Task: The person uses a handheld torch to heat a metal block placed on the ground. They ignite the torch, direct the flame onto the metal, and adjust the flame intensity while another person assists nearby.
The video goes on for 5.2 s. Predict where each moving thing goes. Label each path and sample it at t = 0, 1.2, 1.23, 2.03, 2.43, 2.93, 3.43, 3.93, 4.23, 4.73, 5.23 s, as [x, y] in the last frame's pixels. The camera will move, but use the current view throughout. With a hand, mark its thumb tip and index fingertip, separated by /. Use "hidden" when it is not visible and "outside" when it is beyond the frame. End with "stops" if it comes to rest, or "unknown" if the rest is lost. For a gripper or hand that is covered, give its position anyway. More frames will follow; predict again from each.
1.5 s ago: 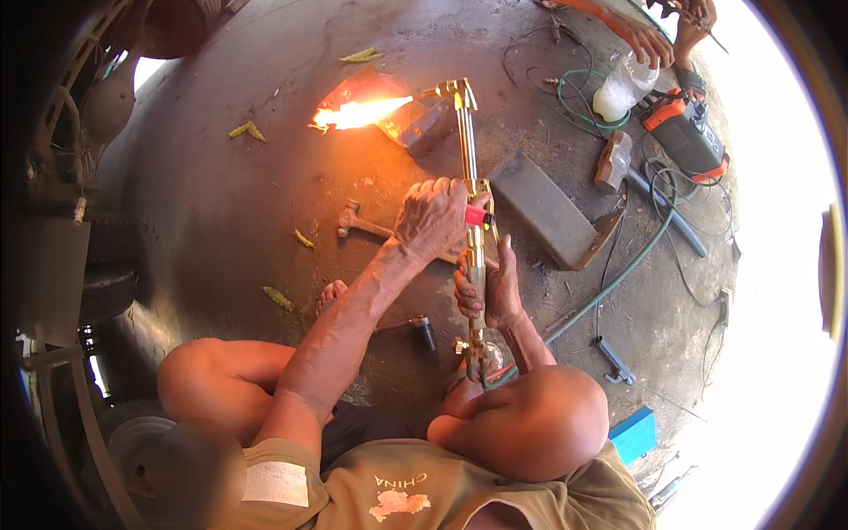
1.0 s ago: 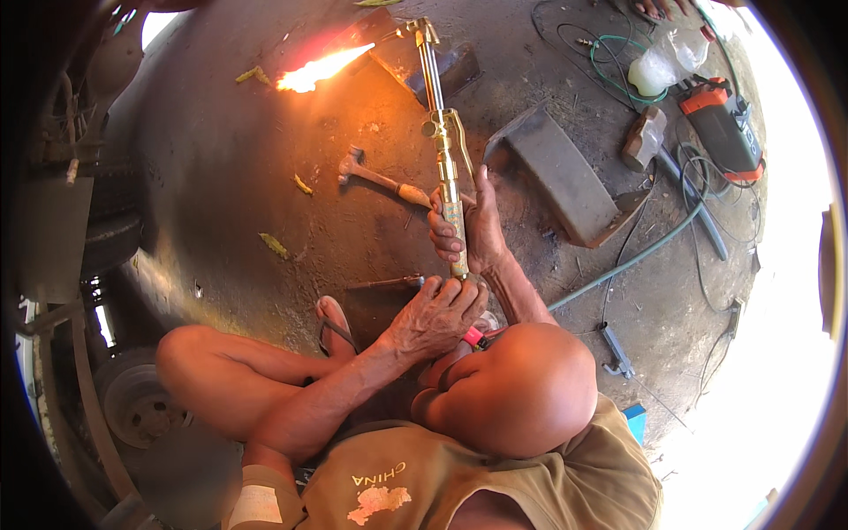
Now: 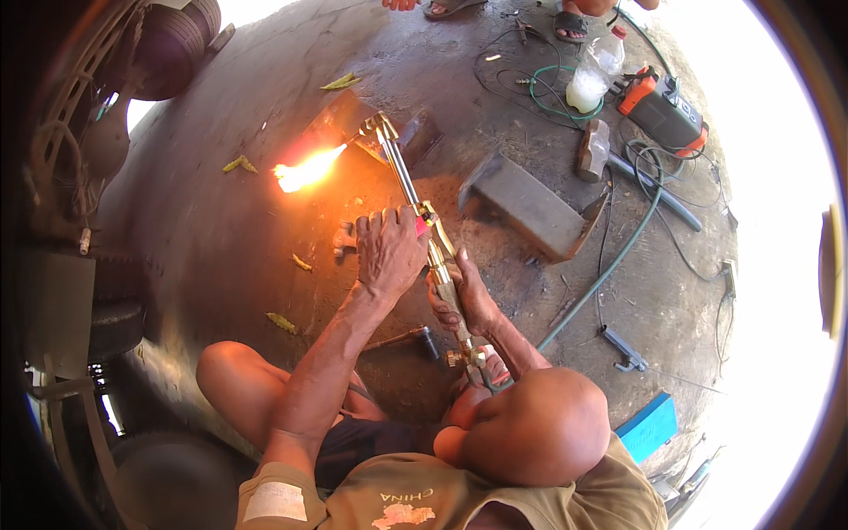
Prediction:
brass cutting torch: [433, 238] [473, 232] [473, 230] [471, 223] [468, 225] [473, 229] [475, 226] [473, 226] [480, 227] stops
red lighter: [423, 225] [461, 213] [461, 211] [458, 202] [443, 206] [473, 375] [485, 362] [467, 341] [436, 331] [444, 256] [477, 209]
left hand: [433, 224]/[404, 224] [470, 205]/[456, 232] [470, 203]/[456, 231] [471, 191]/[454, 226] [457, 196]/[443, 220] [475, 362]/[482, 339] [478, 354]/[471, 350] [475, 341]/[465, 326] [450, 324]/[441, 335] [452, 249]/[440, 223] [478, 214]/[462, 211]
right hand: [466, 245]/[434, 286] [504, 254]/[466, 284] [504, 253]/[465, 283] [499, 244]/[463, 274] [496, 239]/[459, 268] [506, 237]/[465, 267] [510, 239]/[469, 270] [510, 238]/[467, 270] [515, 240]/[472, 269] [510, 240]/[467, 272] [514, 244]/[470, 277]

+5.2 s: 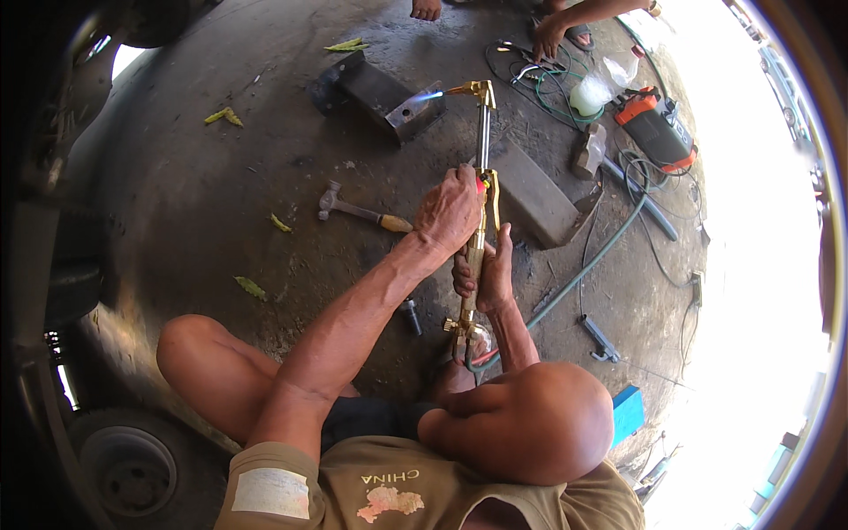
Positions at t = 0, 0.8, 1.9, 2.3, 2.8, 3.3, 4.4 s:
brass cutting torch: [482, 203] [479, 201] [515, 194] [515, 196] [515, 197] [514, 197] [538, 204]
red lighter: [480, 184] [472, 177] [536, 193] [536, 199] [543, 208] [543, 200] [568, 209]
left hand: [481, 190]/[464, 185] [479, 177]/[462, 181] [514, 195]/[518, 175] [517, 197]/[520, 172] [515, 199]/[522, 174] [516, 193]/[515, 179] [542, 202]/[543, 174]
right hand: [512, 224]/[464, 252] [509, 221]/[464, 249] [556, 230]/[503, 259] [557, 231]/[508, 267] [559, 235]/[499, 256] [559, 236]/[501, 254] [571, 242]/[522, 253]

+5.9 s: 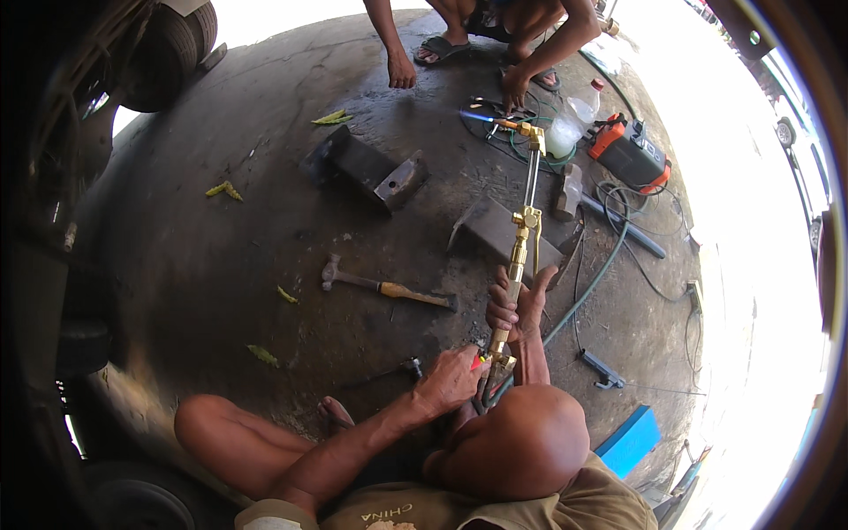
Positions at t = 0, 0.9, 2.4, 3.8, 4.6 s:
brass cutting torch: [523, 238] [524, 254] [480, 274] [512, 298] [511, 301]
red lighter: [478, 360] [507, 294] [473, 283] [511, 304] [513, 308]
left hand: [486, 364]/[477, 356] [518, 260]/[541, 242] [492, 279]/[478, 266] [521, 304]/[505, 291] [526, 307]/[505, 288]
right hand: [558, 267]/[508, 282] [545, 313]/[526, 333] [485, 334]/[481, 340] [513, 203]/[513, 166] [525, 264]/[534, 271]

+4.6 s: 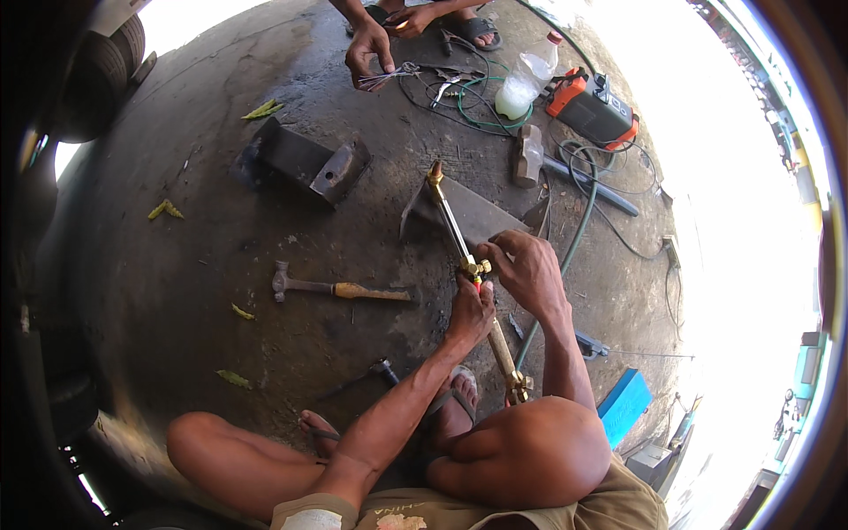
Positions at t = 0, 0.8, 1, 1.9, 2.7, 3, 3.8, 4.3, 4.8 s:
red lighter: [478, 288] [466, 288] [474, 290] [473, 305] [473, 308] [474, 308] [479, 304] [484, 300] [485, 299]
thin tip-cleaning wire: hidden hidden hidden hidden hidden hidden [516, 83] [487, 158] [464, 155]
left hand: [492, 286]/[466, 267] [481, 286]/[459, 270] [488, 288]/[465, 272] [485, 298]/[470, 294] [486, 301]/[469, 291] [488, 301]/[473, 296] [492, 296]/[470, 281] [499, 295]/[465, 275] [500, 294]/[468, 275]
right hand: [484, 248]/[496, 252] [466, 209]/[471, 211] [478, 206]/[482, 209] [472, 134]/[473, 143] [456, 120]/[458, 125] [434, 126]/[439, 124] [529, 87]/[522, 81] [498, 162]/[498, 155] [478, 154]/[479, 150]

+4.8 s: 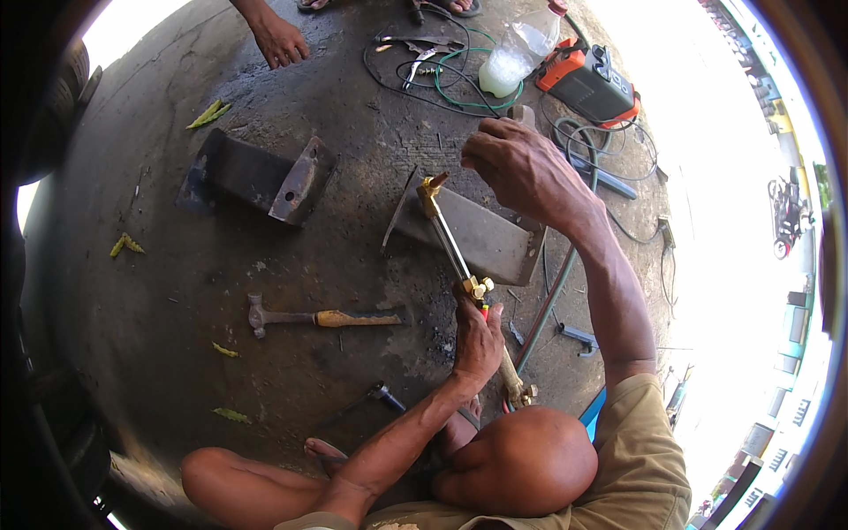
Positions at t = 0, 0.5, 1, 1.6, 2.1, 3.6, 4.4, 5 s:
red lighter: [484, 311] [484, 312] [486, 311] [487, 310] [486, 311] [484, 317] [480, 305] [474, 287]
thin tip-cleaning wire: [460, 164] [454, 167] [455, 174] [454, 176] [454, 174] [439, 181] [415, 184] [463, 124]
left hand: [500, 306]/[463, 284] [497, 306]/[463, 285] [498, 307]/[464, 287] [497, 307]/[463, 287] [497, 307]/[464, 289] [496, 312]/[463, 296] [485, 306]/[450, 288] [482, 296]/[459, 287]
right hand: [478, 164]/[479, 158] [475, 164]/[472, 158] [475, 177]/[472, 171] [479, 184]/[472, 175] [479, 180]/[471, 171] [467, 187]/[458, 177] [430, 198]/[429, 187] [481, 129]/[487, 125]

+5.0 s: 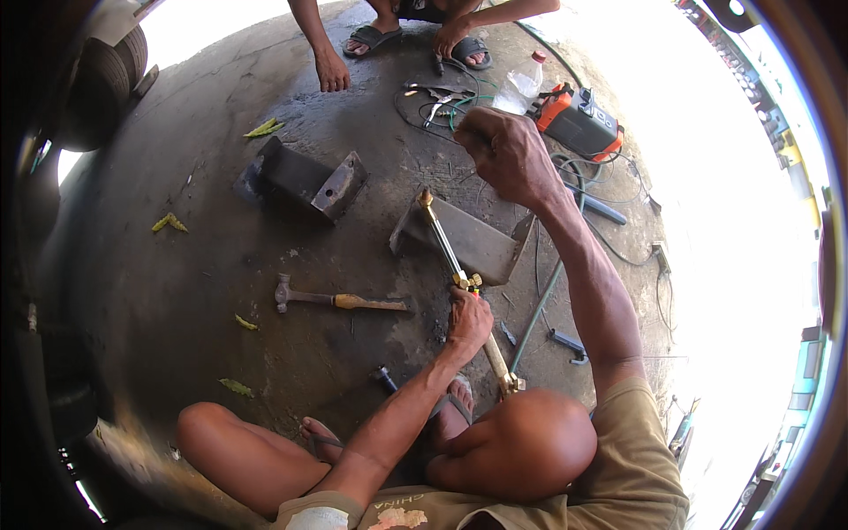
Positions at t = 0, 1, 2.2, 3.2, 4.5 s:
thin tip-cleaning wire: [456, 136] [434, 191] [439, 189] [418, 190] [416, 182]
right hand: [467, 139]/[473, 138] [443, 193]/[442, 187] [449, 189]/[448, 187] [435, 197]/[431, 186] [431, 191]/[430, 184]

